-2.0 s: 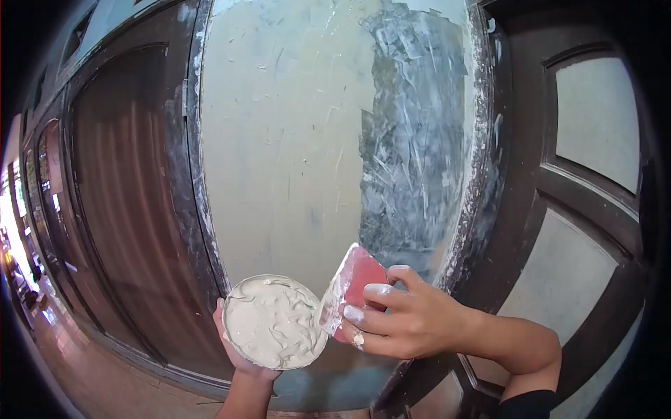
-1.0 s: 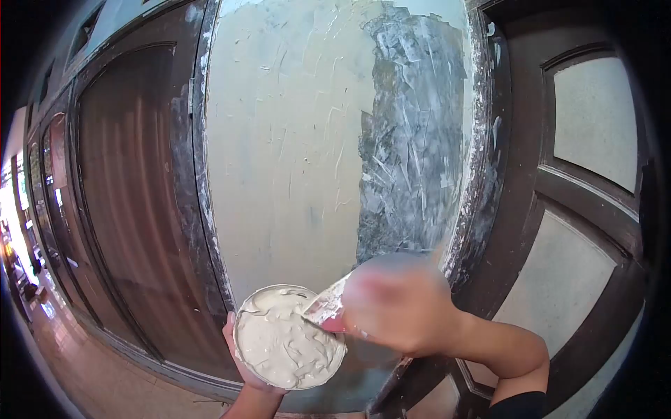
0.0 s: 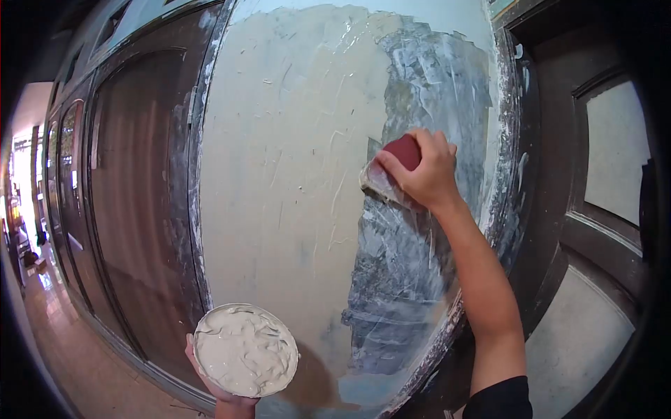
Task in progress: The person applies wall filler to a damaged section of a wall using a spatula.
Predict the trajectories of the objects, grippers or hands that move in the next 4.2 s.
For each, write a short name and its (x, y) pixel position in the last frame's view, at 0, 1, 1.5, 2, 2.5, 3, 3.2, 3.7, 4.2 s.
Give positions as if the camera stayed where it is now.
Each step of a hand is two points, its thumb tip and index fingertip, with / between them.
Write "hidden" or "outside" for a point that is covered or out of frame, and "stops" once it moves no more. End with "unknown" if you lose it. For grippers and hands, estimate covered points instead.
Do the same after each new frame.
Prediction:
round tub of wall filler: (245, 350) (236, 352) (231, 357) (208, 362) (205, 365) (226, 375) (247, 384) (231, 384) (234, 385)
red plastic spatula: (392, 170) (404, 137) (393, 158) (383, 173) (381, 173) (330, 290) (299, 360) (277, 359) (269, 356)
left hand: (188, 335)/(226, 310) (180, 339)/(218, 314) (175, 345)/(210, 321) (156, 349)/(186, 327) (153, 349)/(186, 330) (176, 352)/(217, 339) (192, 355)/(232, 344) (183, 353)/(226, 347) (186, 350)/(229, 345)
right hand: (381, 157)/(406, 141) (389, 128)/(418, 115) (382, 141)/(410, 129) (373, 160)/(400, 142) (374, 156)/(403, 141) (313, 259)/(330, 248) (272, 342)/(293, 332) (288, 378)/(276, 369) (275, 392)/(258, 382)

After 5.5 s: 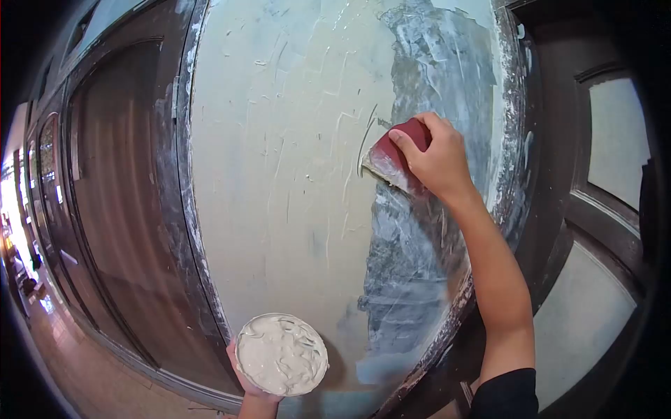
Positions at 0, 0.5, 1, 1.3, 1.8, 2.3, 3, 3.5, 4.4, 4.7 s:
round tub of wall filler: (281, 354) (281, 348) (279, 352) (279, 358) (266, 373) (288, 383) (285, 403) (315, 416) (326, 418) (329, 415)
red plastic spatula: (396, 155) (390, 149) (394, 118) (387, 160) (411, 107) (330, 363) (351, 374) (389, 405) (371, 414) (367, 406)
left hand: (229, 337)/(268, 319) (228, 335)/(265, 313) (222, 345)/(260, 319) (224, 350)/(262, 324) (211, 363)/(248, 341) (238, 368)/(271, 352) (241, 386)/(275, 373) (265, 408)/(308, 390) (266, 404)/(321, 388) (269, 399)/(325, 384)
right hand: (400, 128)/(416, 122) (390, 125)/(408, 112) (387, 109)/(407, 97) (385, 134)/(402, 116) (401, 100)/(421, 91) (313, 342)/(321, 334) (350, 356)/(358, 354) (400, 408)/(394, 403) outside outside

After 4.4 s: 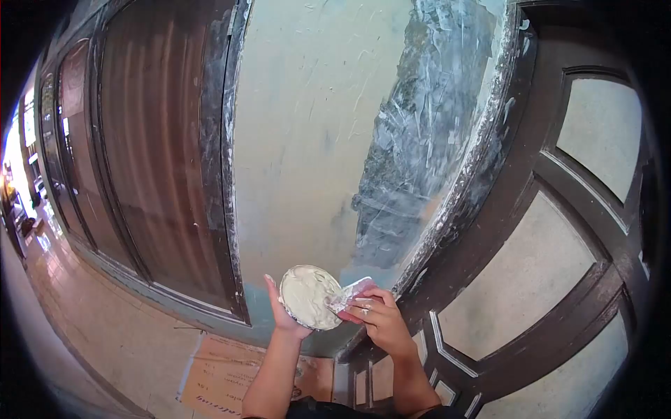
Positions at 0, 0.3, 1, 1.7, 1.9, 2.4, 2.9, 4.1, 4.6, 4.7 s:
round tub of wall filler: (312, 297) (315, 296) (301, 305) (265, 300) (271, 300) (268, 301) (271, 298) (269, 292) (274, 289) (275, 282)
red plastic spatula: (352, 296) (350, 288) (370, 285) (375, 238) (376, 211) (370, 203) (376, 199) (381, 182) (388, 176) (359, 193)
left hand: (262, 276)/(313, 267) (266, 273)/(316, 265) (257, 284)/(298, 276) (224, 289)/(265, 273) (227, 288)/(268, 273) (225, 290)/(265, 274) (230, 287)/(272, 273) (228, 281)/(269, 267) (229, 275)/(278, 261) (229, 269)/(279, 254)
right hand: (366, 317)/(349, 308) (363, 308)/(346, 300) (378, 291)/(378, 286) (382, 236)/(386, 234) (377, 205)/(393, 206) (368, 197)/(386, 193) (371, 196)/(388, 191) (372, 184)/(389, 176) (382, 173)/(397, 170) (367, 196)/(373, 190)

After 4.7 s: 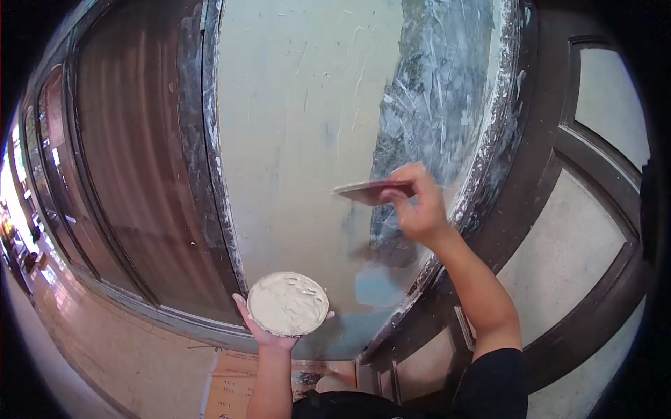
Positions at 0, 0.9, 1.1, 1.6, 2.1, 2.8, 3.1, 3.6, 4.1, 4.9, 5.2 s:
round tub of wall filler: (287, 304) (309, 307) (313, 308) (322, 312) (324, 312) (304, 305) (305, 299) (299, 293) (293, 292) (302, 279) (305, 279)
red plastic spatula: (375, 192) (369, 280) (368, 281) (374, 268) (402, 200) (394, 165) (394, 163) (399, 146) (387, 173) (363, 232) (369, 254)
left hand: (234, 296)/(288, 271) (246, 290)/(301, 268) (247, 291)/(304, 266) (256, 295)/(315, 270) (272, 297)/(314, 273) (259, 292)/(300, 272) (259, 287)/(298, 268) (252, 282)/(290, 260) (247, 281)/(286, 259) (241, 270)/(295, 244) (241, 267)/(295, 242)
right hand: (385, 195)/(391, 187) (388, 310)/(367, 305) (390, 311)/(369, 306) (399, 287)/(380, 280) (415, 198)/(417, 185) (389, 163)/(405, 147) (389, 159)/(407, 143) (390, 148)/(409, 134) (381, 170)/(398, 150) (383, 254)/(367, 248) (387, 285)/(368, 278)

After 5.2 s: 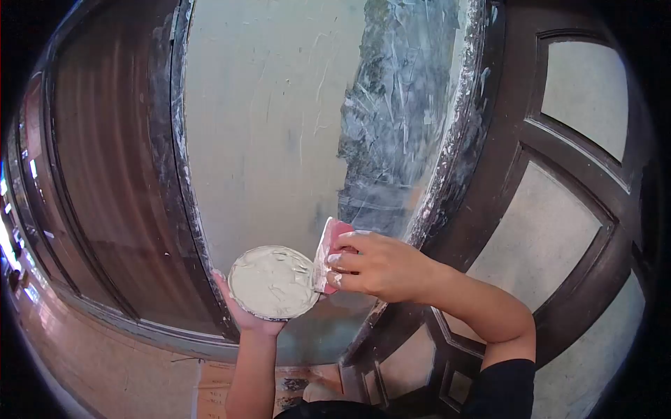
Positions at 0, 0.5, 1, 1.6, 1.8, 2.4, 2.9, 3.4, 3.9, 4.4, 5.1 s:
round tub of wall filler: (274, 283) (288, 289) (302, 289) (306, 278) (302, 272) (292, 259) (300, 256) (305, 256) (304, 252) (296, 239) (285, 258)
red plastic spatula: (332, 255) (344, 269) (348, 270) (373, 197) (383, 166) (362, 144) (363, 137) (363, 136) (371, 133) (353, 192) (341, 226)
left hand: (211, 273)/(262, 246) (225, 274)/(278, 251) (235, 272)/(291, 251) (247, 261)/(300, 237) unknown
right hand: (352, 284)/(333, 278) (369, 292)/(345, 288) (379, 289)/(354, 282) (389, 192)/(388, 183) (383, 153)/(396, 145) (360, 136)/(374, 123) (359, 130)/(375, 117) (356, 133)/(372, 119) (371, 131)/(385, 121) (375, 210)/(361, 203) (354, 255)/(343, 244)

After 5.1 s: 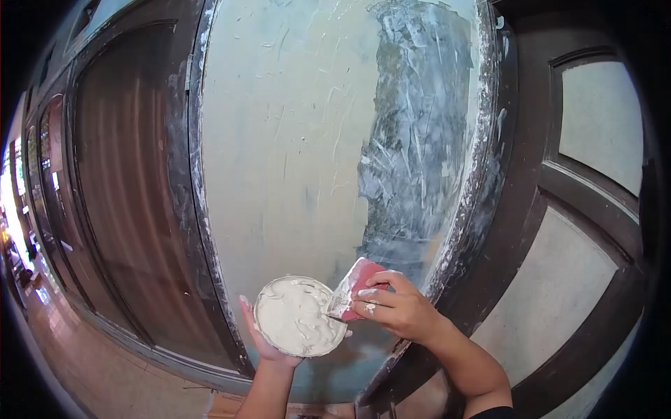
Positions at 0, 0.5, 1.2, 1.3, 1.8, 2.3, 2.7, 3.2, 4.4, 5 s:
round tub of wall filler: (300, 316) (325, 311) (322, 296) (320, 293) (318, 287) (321, 285) (324, 284) (324, 284) (317, 279) (322, 293)
red plastic spatula: (355, 289) (378, 272) (387, 179) (384, 176) (385, 162) (382, 170) (381, 176) (377, 185) (367, 238) (363, 242)
left hand: (239, 298)/(291, 277) (266, 291)/(318, 270) (265, 278)/(318, 255) (263, 276)/(317, 254) (262, 272)/(308, 247) (266, 269)/(313, 246) (270, 267)/(319, 244) (269, 267)/(322, 245) (256, 260)/(306, 237) (263, 271)/(314, 250)
right hand: (367, 317)/(356, 308) (397, 291)/(385, 279) (380, 172)/(397, 157) (377, 170)/(393, 155) (377, 160)/(394, 147) (376, 164)/(391, 148) (376, 168)/(391, 151) (370, 181)/(384, 162) (372, 278)/(358, 270) (375, 273)/(361, 263)

